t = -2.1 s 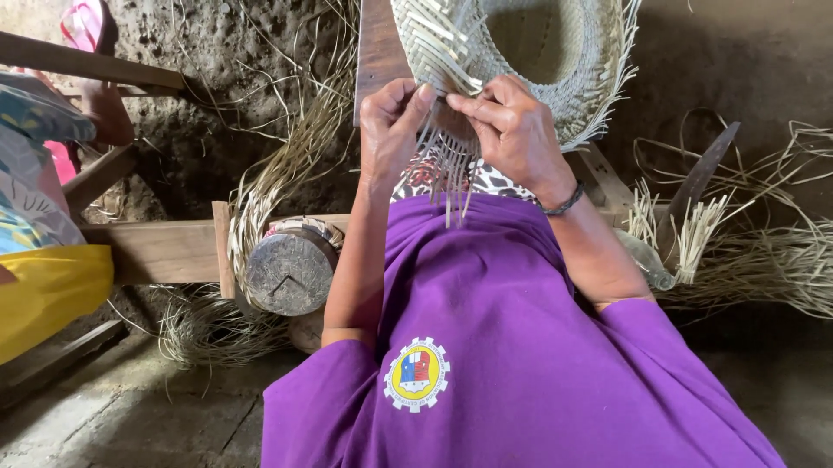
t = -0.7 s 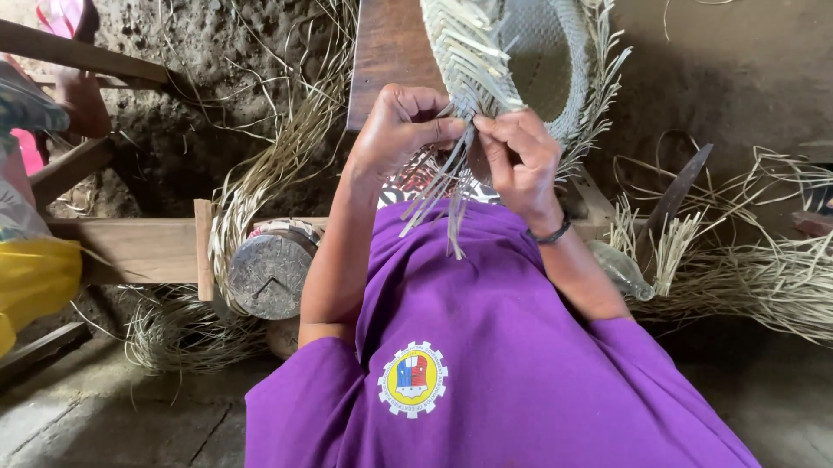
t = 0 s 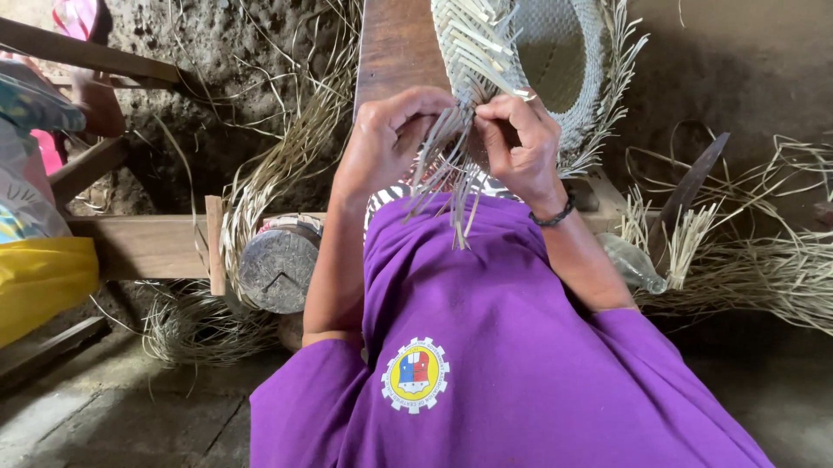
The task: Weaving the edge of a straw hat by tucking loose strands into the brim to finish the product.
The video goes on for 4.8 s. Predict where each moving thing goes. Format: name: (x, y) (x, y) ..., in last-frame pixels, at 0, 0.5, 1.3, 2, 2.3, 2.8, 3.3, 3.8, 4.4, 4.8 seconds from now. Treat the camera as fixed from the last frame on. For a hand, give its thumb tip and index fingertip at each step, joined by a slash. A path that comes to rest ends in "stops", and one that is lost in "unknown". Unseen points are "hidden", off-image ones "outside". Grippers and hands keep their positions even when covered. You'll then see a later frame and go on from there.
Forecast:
woven straw hat: (531, 62) (532, 66) (531, 69) (523, 71) (524, 72) (524, 73) (523, 73) (513, 69) stops
left hand: (429, 119)/(452, 101) (434, 125)/(440, 126) (455, 116)/(451, 108) (447, 106)/(449, 111) (446, 108)/(446, 98) (433, 96)/(435, 89) (434, 96)/(426, 113) (432, 95)/(427, 104) (448, 97)/(454, 116) (461, 119)/(450, 121)
right hand: (480, 117)/(481, 112) (483, 119)/(484, 117) (472, 119)/(475, 115) (461, 121)/(457, 118) (467, 128)/(456, 111) (513, 148)/(488, 125) (512, 145)/(496, 131) (467, 120)/(457, 102) (473, 117)/(470, 114) (476, 119)/(474, 111)

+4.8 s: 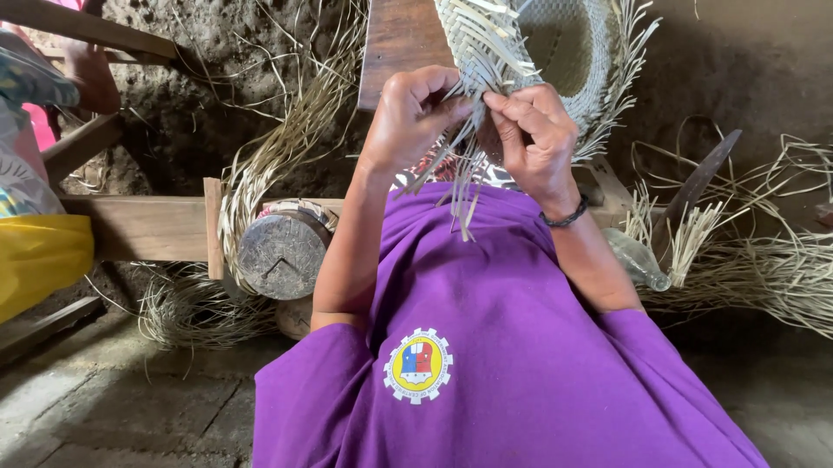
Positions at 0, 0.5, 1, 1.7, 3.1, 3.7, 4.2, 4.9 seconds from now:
left hand: (476, 107)/(464, 109) (467, 108)/(454, 117) (477, 123)/(449, 123) (460, 109)/(459, 100) (464, 101)/(435, 127) (459, 94)/(465, 94) (453, 91)/(460, 85) (444, 84)/(430, 106)
right hand: (492, 107)/(490, 100) (517, 109)/(484, 98) (492, 118)/(489, 115) (488, 104)/(487, 106) (476, 106)/(475, 103) (497, 120)/(469, 102) (523, 128)/(503, 106) (479, 110)/(470, 96)

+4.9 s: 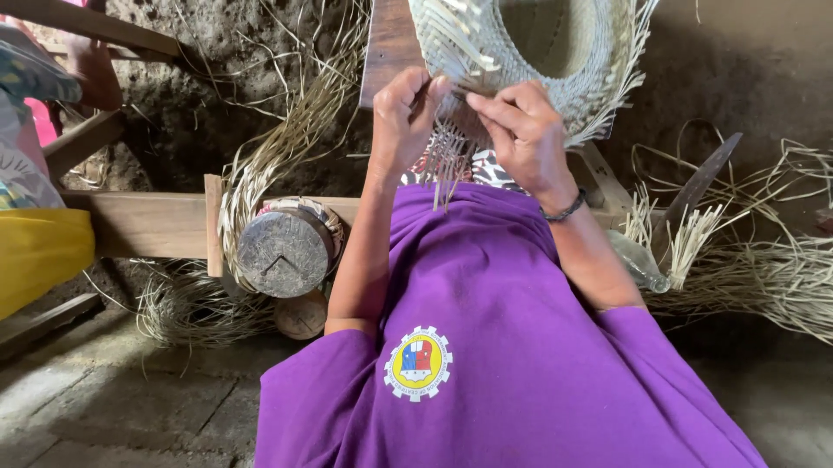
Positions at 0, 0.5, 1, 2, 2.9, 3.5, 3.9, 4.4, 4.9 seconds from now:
left hand: (445, 84)/(430, 105) (454, 87)/(443, 113) (462, 95)/(454, 120) (465, 117)/(463, 108) (464, 103)/(444, 124) (459, 111)/(450, 117) (469, 114)/(445, 125) (424, 123)/(449, 119) (449, 111)/(451, 104)
right hand: (479, 111)/(471, 96) (483, 108)/(476, 96) (487, 112)/(486, 108) stops

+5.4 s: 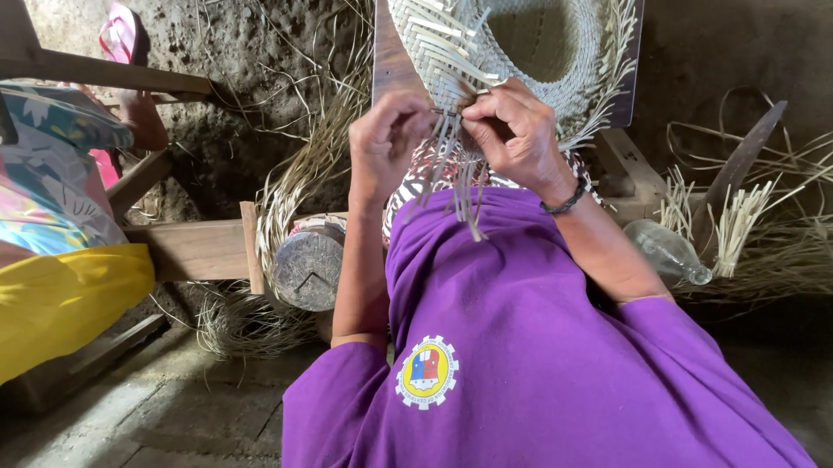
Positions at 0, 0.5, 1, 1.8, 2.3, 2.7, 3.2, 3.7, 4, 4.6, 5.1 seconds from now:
woven straw hat: (510, 55) (507, 63) (504, 65) (493, 61) (493, 66) stops
left hand: (428, 112)/(429, 109) (433, 115)/(439, 119) (423, 110)/(424, 101) (426, 112)/(419, 138) (443, 119)/(440, 138) (435, 118)/(415, 152) (449, 138)/(453, 144) (439, 136)/(448, 126) (438, 165)/(438, 164) (441, 133)/(437, 129) (442, 133)/(447, 123)
right hand: (463, 119)/(468, 116) (444, 120)/(441, 113) (508, 133)/(474, 119) (468, 125)/(453, 117) (469, 131)/(464, 128) (487, 128)/(465, 125) (473, 126)/(469, 126) (470, 124)/(474, 126) (470, 125)/(476, 128) (467, 130)/(474, 129) (467, 134)/(472, 128)

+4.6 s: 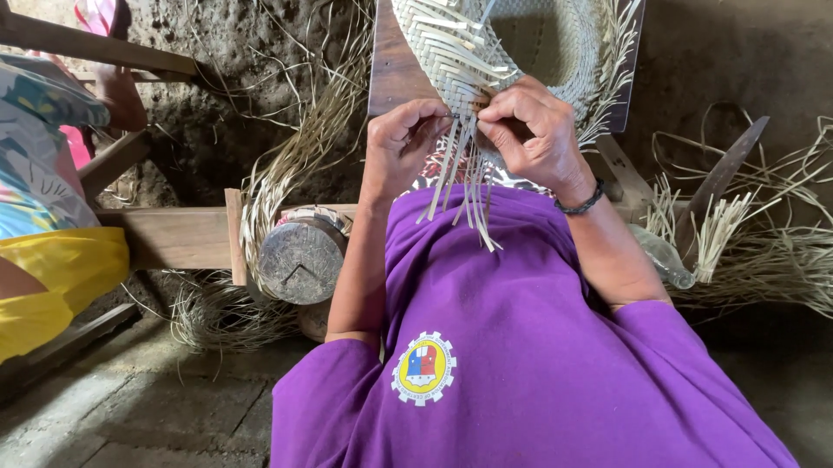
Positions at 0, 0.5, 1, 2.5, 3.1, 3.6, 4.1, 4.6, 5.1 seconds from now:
woven straw hat: (513, 57) (512, 56) (519, 52) (518, 28) outside outside outside outside outside
brown wooden board: (393, 73) (393, 73) (393, 73) (393, 73) (639, 90) (649, 36) (652, 28) (645, 45) outside
left hand: (449, 122)/(446, 116) (452, 121)/(458, 110) (440, 109)/(453, 121) (423, 74)/(427, 85) (426, 57)/(423, 68) (406, 63)/(399, 63) (399, 74)/(391, 80) (394, 83)/(386, 94) outside
right hand: (477, 119)/(484, 118) (476, 123)/(482, 118) (469, 116)/(474, 112) (583, 83)/(581, 57) (620, 114)/(611, 123) (640, 72)/(632, 79) (634, 84)/(626, 87) (622, 107)/(621, 110) outside

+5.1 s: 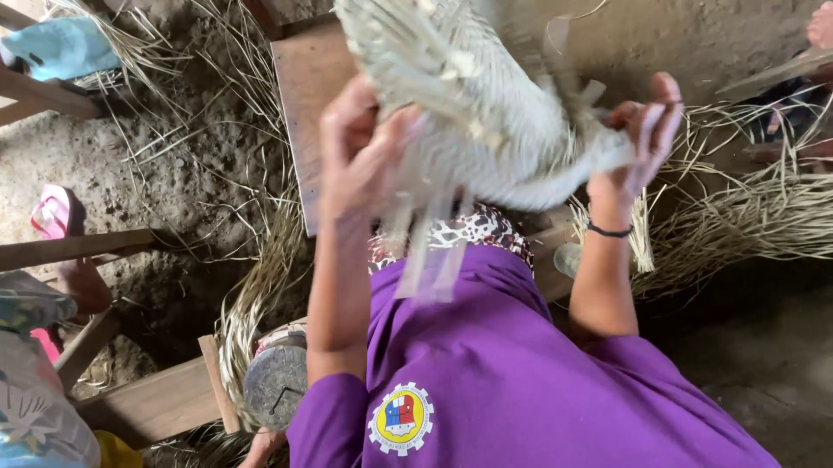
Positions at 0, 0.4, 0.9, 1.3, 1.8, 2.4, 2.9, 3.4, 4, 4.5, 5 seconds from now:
woven straw hat: (475, 104) (462, 130) (426, 138) (423, 144) (411, 156) (416, 155) (421, 153) (432, 148) (433, 151) stops
left hand: (416, 112)/(417, 95) (369, 178)/(358, 176) (360, 199)/(351, 201) (362, 207)/(358, 202) (363, 212)/(360, 197) (366, 202)/(362, 192) (375, 196)/(371, 189) (389, 188)/(387, 181) (407, 212)/(397, 194) (407, 211)/(398, 196) (387, 213)/(392, 208)
right hand: (656, 100)/(659, 80) (587, 126)/(581, 121) (403, 198)/(393, 184) (409, 190)/(400, 175) (395, 213)/(385, 209) (398, 215)/(390, 212) (412, 213)/(397, 206) (421, 204)/(409, 199) (426, 209)/(415, 210) stops

